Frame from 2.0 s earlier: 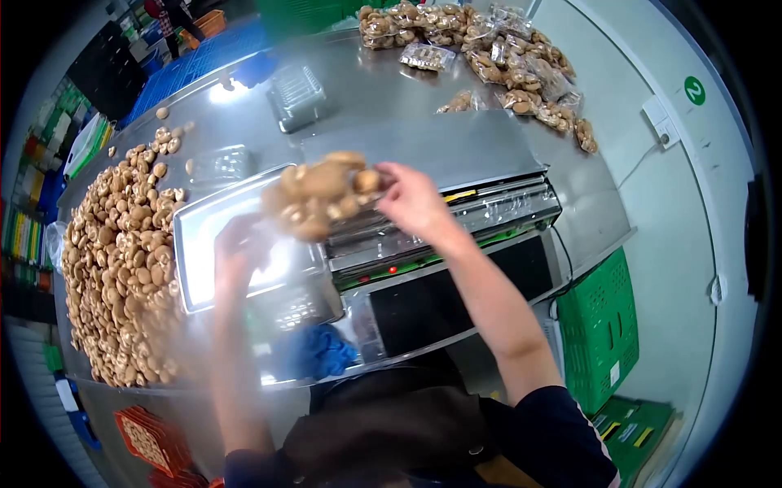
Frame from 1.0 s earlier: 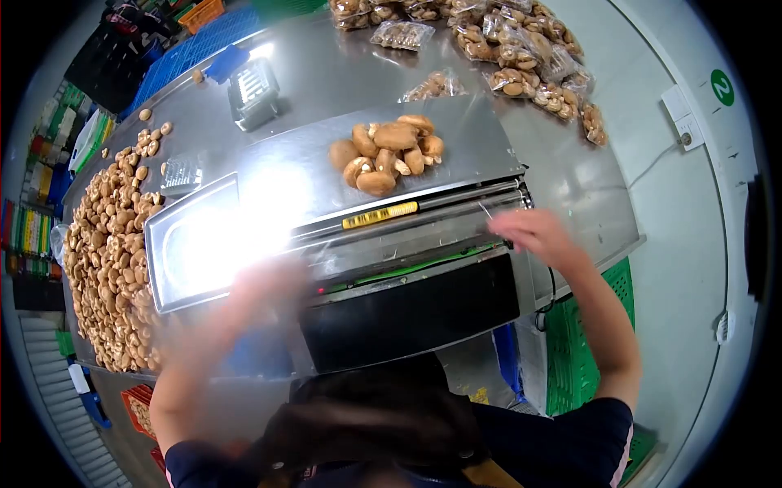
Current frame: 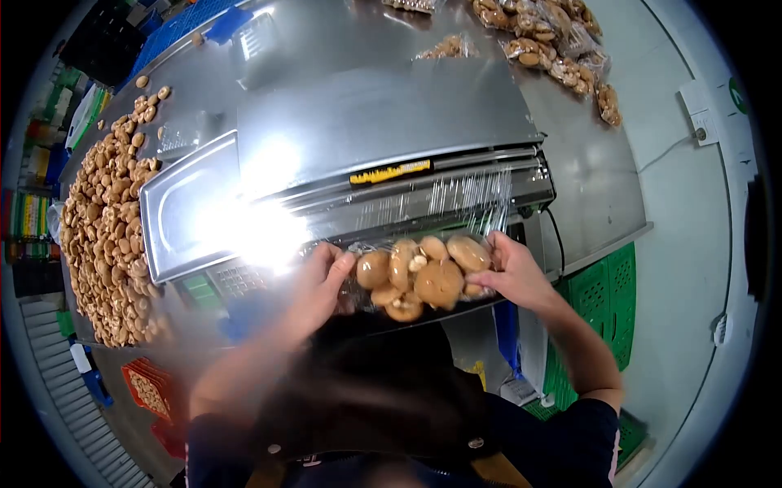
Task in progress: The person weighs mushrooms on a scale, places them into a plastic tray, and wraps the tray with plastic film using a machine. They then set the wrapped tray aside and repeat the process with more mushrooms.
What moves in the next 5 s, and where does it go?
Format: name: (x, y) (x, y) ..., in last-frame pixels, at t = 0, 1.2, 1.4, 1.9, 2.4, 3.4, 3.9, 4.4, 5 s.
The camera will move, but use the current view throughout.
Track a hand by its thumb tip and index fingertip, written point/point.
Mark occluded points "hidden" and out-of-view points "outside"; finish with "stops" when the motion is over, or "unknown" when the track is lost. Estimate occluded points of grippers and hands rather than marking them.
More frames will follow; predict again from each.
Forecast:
clear plastic tray of mushrooms: (418, 274) (363, 422) (368, 416) (324, 362) hidden hidden hidden hidden hidden
clear plastic tray of mushrooms: hidden hidden hidden hidden hidden (179, 139) (187, 133) (114, 195) (174, 328)
clear plastic wrapping film: (415, 217) (411, 197) (411, 197) (411, 197) hidden hidden hidden hidden hidden
left hand: (348, 254)/(347, 269) (323, 371)/(322, 359) (357, 414)/(364, 366) (323, 347)/(340, 348) (176, 341)/(149, 341) (138, 303)/(124, 306) (138, 325)/(124, 327) (115, 331)/(105, 328) (158, 344)/(165, 341)
right hand: (468, 275)/(481, 253) (330, 388)/(320, 376) (340, 404)/(326, 390) (356, 353)/(342, 318) (260, 202)/(265, 193) (187, 150)/(173, 120) (200, 144)/(182, 113) (110, 224)/(105, 185) (175, 323)/(181, 313)

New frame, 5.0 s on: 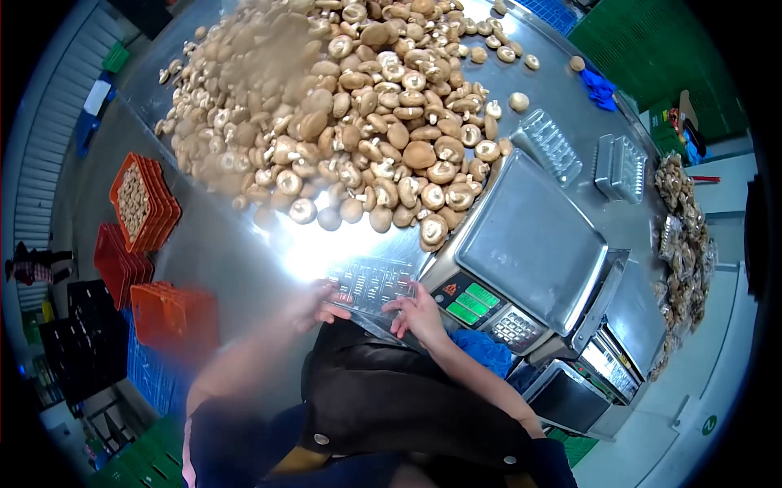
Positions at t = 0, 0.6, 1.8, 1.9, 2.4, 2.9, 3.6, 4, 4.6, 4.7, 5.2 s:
clear plastic tray of mushrooms: (370, 284) (372, 188) (522, 251) (524, 255) (537, 258) (525, 257) stops
brown mushroom: hidden hidden (552, 279) (552, 279) (571, 287) hidden hidden hidden hidden hidden hidden
large brown mushroom: hidden hidden hidden hidden hidden hidden (438, 233) (437, 230) (527, 255) (530, 264) (508, 263)
left hand: (328, 282)/(337, 284) (344, 184)/(346, 179) (477, 247)/(481, 226) (478, 249)/(484, 229) (538, 278)/(559, 248) (532, 278)/(551, 246) (423, 247)/(435, 218) (437, 235)/(451, 215) (515, 300)/(541, 279) (513, 299)/(538, 269) (506, 275)/(492, 219)
right hand: (400, 296)/(400, 282) (410, 189)/(404, 194) (549, 289)/(566, 270) (549, 293)/(567, 274) (560, 296)/(583, 278) (548, 282)/(567, 260) (566, 302)/(568, 289) (560, 310)/(561, 300) (564, 315)/(566, 304) (566, 318)/(568, 308) (548, 300)/(578, 280)

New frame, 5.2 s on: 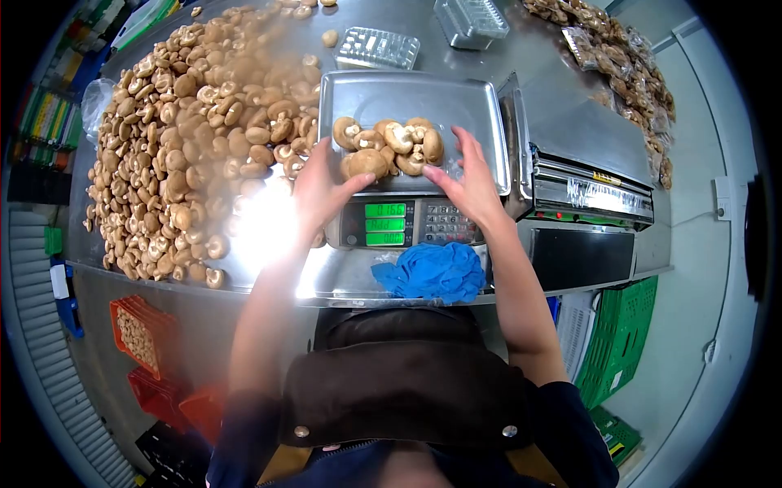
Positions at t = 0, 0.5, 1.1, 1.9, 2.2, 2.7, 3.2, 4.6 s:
clear plastic tray of mushrooms: (389, 149) (417, 148) (615, 143) (637, 152) (637, 152) (645, 191) (597, 251) (625, 359)
clear plastic wrapping film: hidden hidden (611, 199) (619, 202) (660, 154) (628, 192) (614, 202) (614, 202)
left hand: (367, 176)/(327, 141) (394, 171)/(358, 136) (616, 146)/(584, 107) (585, 199)/(593, 195) (633, 96)/(632, 92) (630, 187)/(610, 169) (561, 232)/(548, 239) (648, 326)/(643, 324)
right hand: (427, 167)/(457, 129) (463, 141)/(482, 122) (640, 141)/(633, 136) (653, 216)/(650, 209) (705, 167)/(700, 154) (662, 180)/(656, 192) (624, 242)/(620, 247) (584, 346)/(566, 343)

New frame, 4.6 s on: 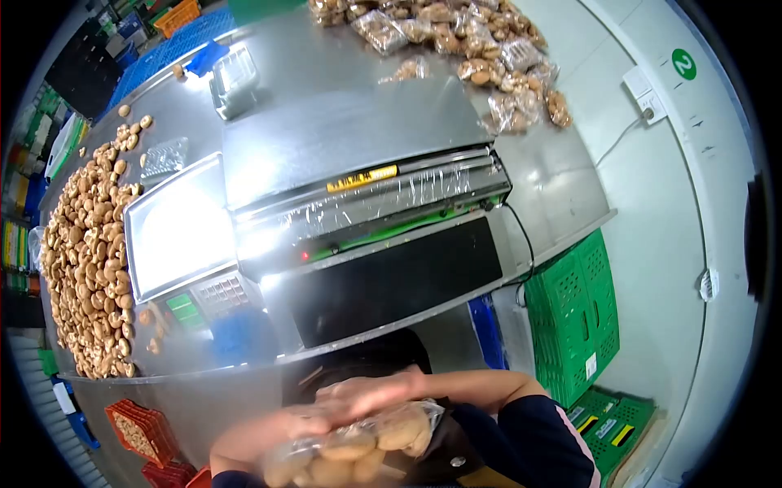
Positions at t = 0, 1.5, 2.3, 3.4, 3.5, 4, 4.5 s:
clear plastic tray of mushrooms: hidden (101, 202) (146, 170) (142, 353) (147, 347) (121, 299) (105, 306)
left hand: (337, 413)/(400, 393) (119, 300)/(112, 287) (125, 298)/(116, 281) (143, 376)/(147, 372) (143, 369)/(147, 364) (119, 319)/(116, 309) (106, 331)/(103, 323)
right hand: (339, 414)/(321, 408) (130, 243)/(131, 239) (171, 178)/(163, 143) (157, 349)/(164, 337) (165, 343)/(169, 331) (138, 285)/(137, 274) (123, 293)/(123, 276)

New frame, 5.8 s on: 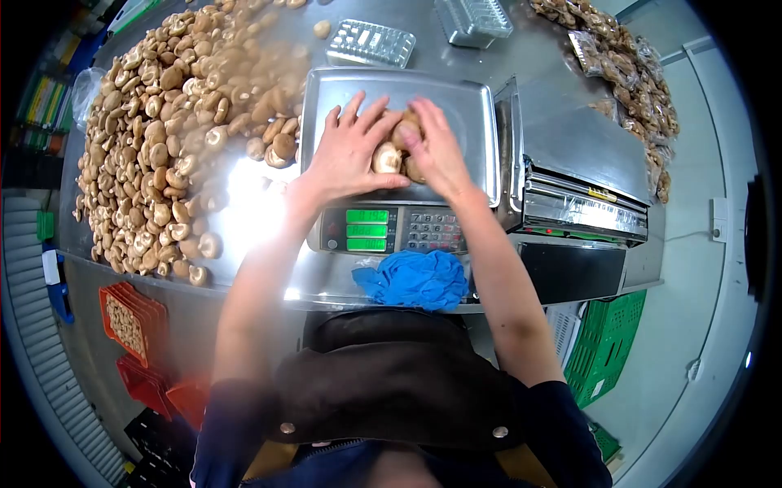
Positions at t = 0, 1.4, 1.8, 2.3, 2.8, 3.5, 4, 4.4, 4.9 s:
round brown mushroom: (407, 133) (407, 138) (407, 138) (360, 128) (471, 192) hidden hidden hidden hidden
small brown mushroom: hidden hidden hidden hidden hidden hidden (229, 316) (173, 443) hidden
left hand: (405, 179)/(396, 110) (398, 184)/(399, 120) (392, 179)/(389, 115) (369, 147)/(354, 108) (413, 199)/(423, 167) (251, 259)/(255, 252) (213, 314)/(224, 309) (167, 424)/(167, 413) (237, 190)/(236, 171)
right hand: (402, 132)/(416, 102) (405, 165)/(407, 110) (407, 156)/(409, 111) (424, 196)/(435, 155) (465, 209)/(486, 184) (436, 233)/(438, 212) (478, 190)/(477, 179) (473, 170)/(471, 159) (439, 183)/(458, 161)

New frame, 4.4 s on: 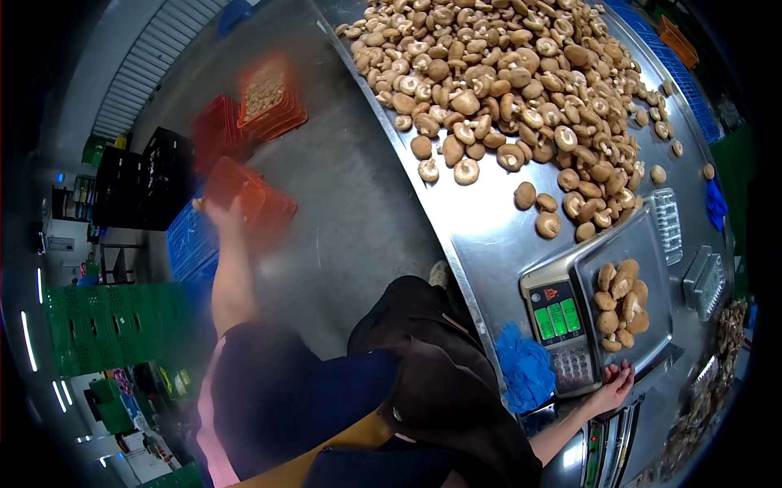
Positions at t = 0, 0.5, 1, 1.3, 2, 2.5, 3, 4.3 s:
clear plastic tray of mushrooms: (621, 305) (621, 305) (632, 332) (657, 417) (650, 454) (650, 454) (636, 476) outside
clear plastic wrapping film: hidden hidden (583, 436) (583, 436) (582, 416) (627, 442) (616, 437) (608, 468)
left hand: (220, 190)/(231, 184) (580, 214)/(588, 202) (608, 293)/(620, 280) (646, 393)/(659, 376) (628, 439)/(635, 444) (678, 452)/(678, 448) (635, 467)/(645, 451) outside/(548, 486)
right hand: (628, 370)/(631, 362) (617, 356)/(629, 356) (624, 364)/(648, 351) (645, 440)/(663, 423) outside/(621, 487) unknown

